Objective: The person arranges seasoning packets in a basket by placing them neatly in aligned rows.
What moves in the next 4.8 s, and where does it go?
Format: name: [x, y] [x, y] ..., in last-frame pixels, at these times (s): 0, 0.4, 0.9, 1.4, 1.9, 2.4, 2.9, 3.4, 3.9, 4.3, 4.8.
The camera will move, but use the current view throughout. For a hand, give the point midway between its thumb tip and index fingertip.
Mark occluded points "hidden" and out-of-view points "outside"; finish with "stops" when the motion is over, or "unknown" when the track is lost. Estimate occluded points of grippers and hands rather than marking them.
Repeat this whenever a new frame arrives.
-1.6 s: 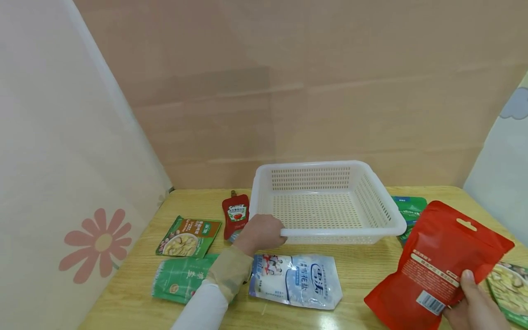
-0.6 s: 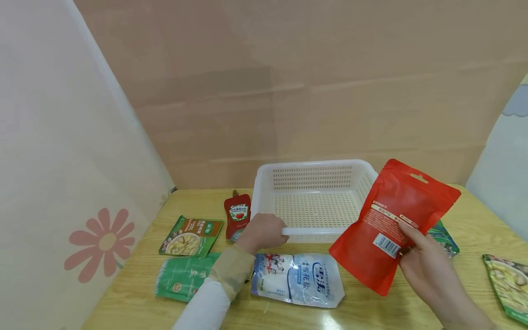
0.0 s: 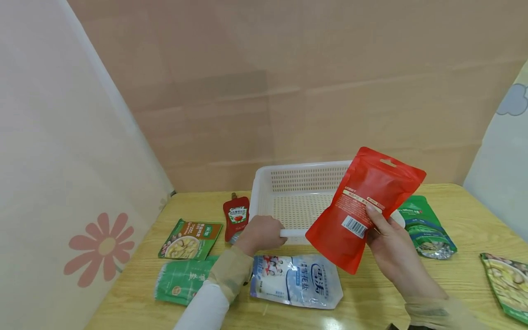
red dried chili pouch: [365, 208] [356, 212] [366, 207] [353, 212] [348, 210] [346, 210] [345, 211] [321, 194] [331, 197] [344, 201] [365, 212]
left hand: [285, 245] [287, 246] [299, 230] [313, 218] [321, 228] [325, 235] [326, 238] [312, 225] [316, 223] [322, 227] [329, 237]
right hand: [377, 205] [367, 207] [377, 203] [363, 207] [358, 207] [358, 207] [359, 207] [371, 200] [362, 204] [366, 203] [373, 208]

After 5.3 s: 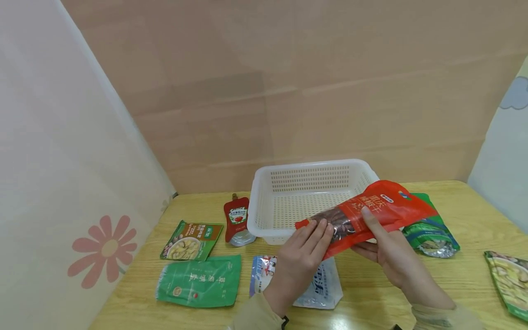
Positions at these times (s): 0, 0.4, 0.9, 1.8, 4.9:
red dried chili pouch: [365, 216] [369, 214] [379, 209] [367, 213] [406, 189]
left hand: [333, 239] [335, 240] [334, 237] [303, 220] [292, 243]
right hand: [371, 212] [372, 210] [384, 207] [376, 209] [413, 186]

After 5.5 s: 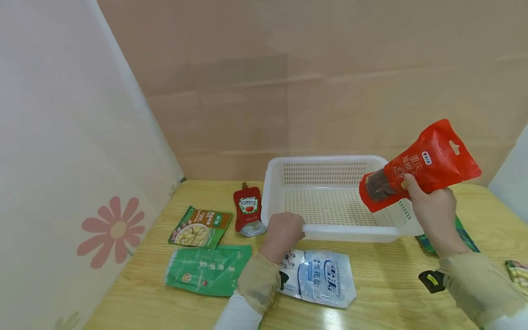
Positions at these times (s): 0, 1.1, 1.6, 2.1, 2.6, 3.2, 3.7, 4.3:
red dried chili pouch: [419, 169] [392, 181] [380, 181] stops
right hand: [422, 171] [397, 186] [386, 187] stops

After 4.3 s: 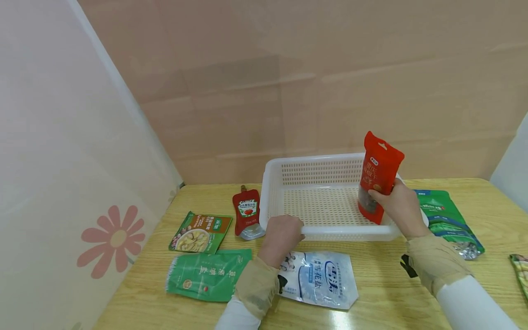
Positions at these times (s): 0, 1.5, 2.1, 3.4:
right hand: [384, 187] [383, 187] [384, 189] [420, 190]

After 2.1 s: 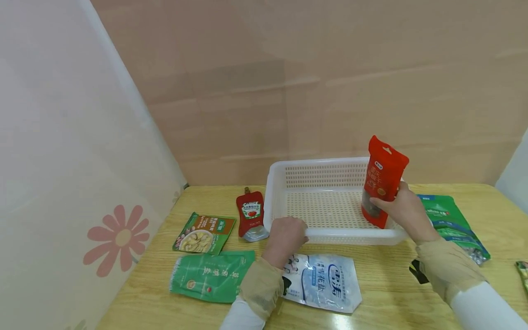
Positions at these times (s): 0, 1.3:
right hand: [388, 192] [424, 194]

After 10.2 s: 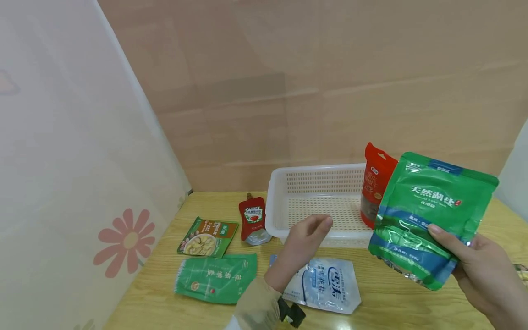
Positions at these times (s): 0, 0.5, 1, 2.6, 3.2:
green lake salt pouch with blue stripe: hidden [388, 230] [368, 218] [350, 235] [368, 249]
left hand: [337, 220] [373, 252] [364, 242] [342, 243] [350, 255]

